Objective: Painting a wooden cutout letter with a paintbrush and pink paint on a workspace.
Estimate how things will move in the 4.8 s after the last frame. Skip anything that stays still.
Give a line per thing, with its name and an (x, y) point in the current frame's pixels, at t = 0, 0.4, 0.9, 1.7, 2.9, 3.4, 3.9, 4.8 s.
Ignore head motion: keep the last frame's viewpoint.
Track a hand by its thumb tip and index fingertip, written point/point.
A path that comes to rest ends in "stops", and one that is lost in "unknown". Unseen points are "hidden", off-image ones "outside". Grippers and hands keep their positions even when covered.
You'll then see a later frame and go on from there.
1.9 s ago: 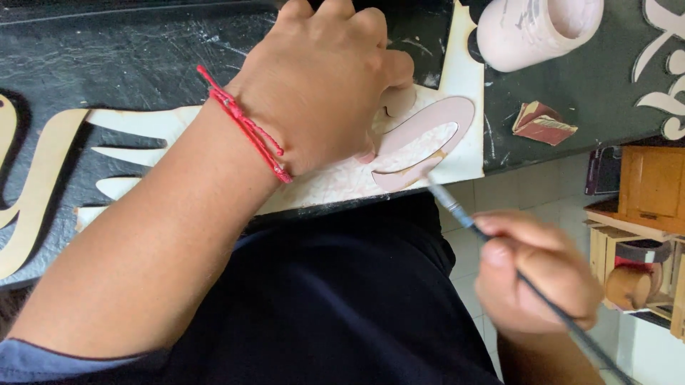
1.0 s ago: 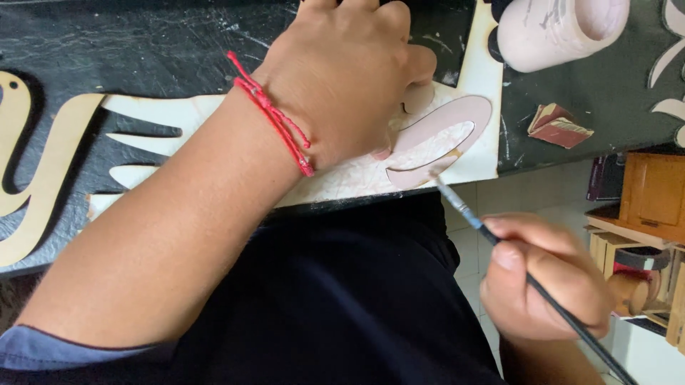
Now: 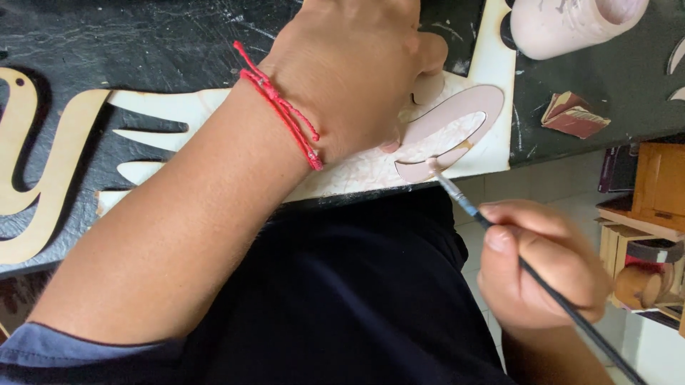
black-handled paintbrush: (537, 276) (525, 285) (516, 280) (534, 284) (578, 211) (585, 216) (551, 258) (576, 247)
left hand: (392, 135)/(409, 75) (389, 137)/(409, 80) (396, 97)/(417, 75) (389, 130)/(412, 77) (388, 140)/(405, 78) stops
right hand: (499, 221)/(495, 239) (492, 246)/(479, 241) (494, 248)/(480, 248) (490, 249)/(490, 247) (534, 177)/(538, 197) (526, 181)/(529, 195) (492, 203)/(507, 215) (524, 194)/(517, 203)

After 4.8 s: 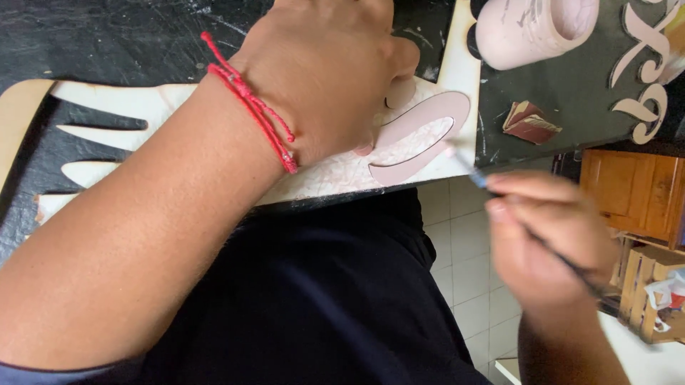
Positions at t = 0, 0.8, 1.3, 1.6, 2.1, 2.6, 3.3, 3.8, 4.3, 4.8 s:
black-handled paintbrush: (544, 244) (569, 232) (559, 239) (538, 282) (596, 215) (597, 156) (589, 169) (589, 189) (600, 138) (609, 103)
left hand: (366, 141)/(382, 88) (371, 137)/(385, 93) (371, 129)/(382, 96) (375, 128)/(381, 93) (371, 139)/(377, 101) (370, 136)/(381, 98) (372, 122)/(382, 97) (374, 123)/(383, 93) (375, 135)/(381, 100) (375, 131)/(386, 91)
right hand: (497, 194)/(490, 203) (514, 183)/(504, 192) (497, 188)/(491, 199) (470, 234)/(481, 238) (564, 193)/(574, 187) (560, 134)/(573, 131) (550, 146)/(563, 149) (532, 154)/(541, 153) (566, 114)/(581, 125) (580, 81)/(582, 98)

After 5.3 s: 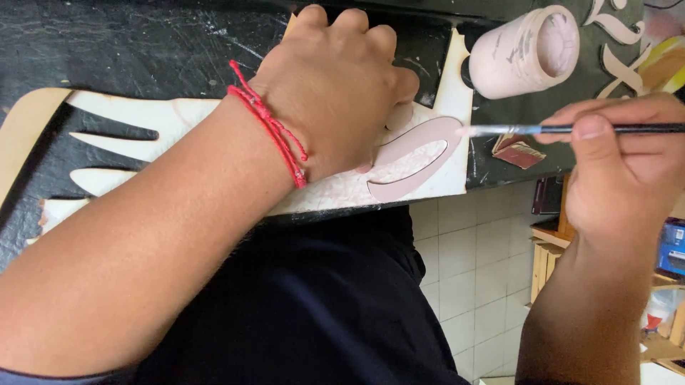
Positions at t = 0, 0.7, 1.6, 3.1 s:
black-handled paintbrush: (576, 129) (549, 173) (549, 181) (505, 212)
left hand: (370, 144)/(386, 110) (371, 144)/(390, 107) (367, 131)/(392, 102) (371, 131)/(401, 99)
right hand: (582, 110)/(582, 121) (521, 150)/(525, 161) (512, 142)/(516, 150) (493, 188)/(486, 203)

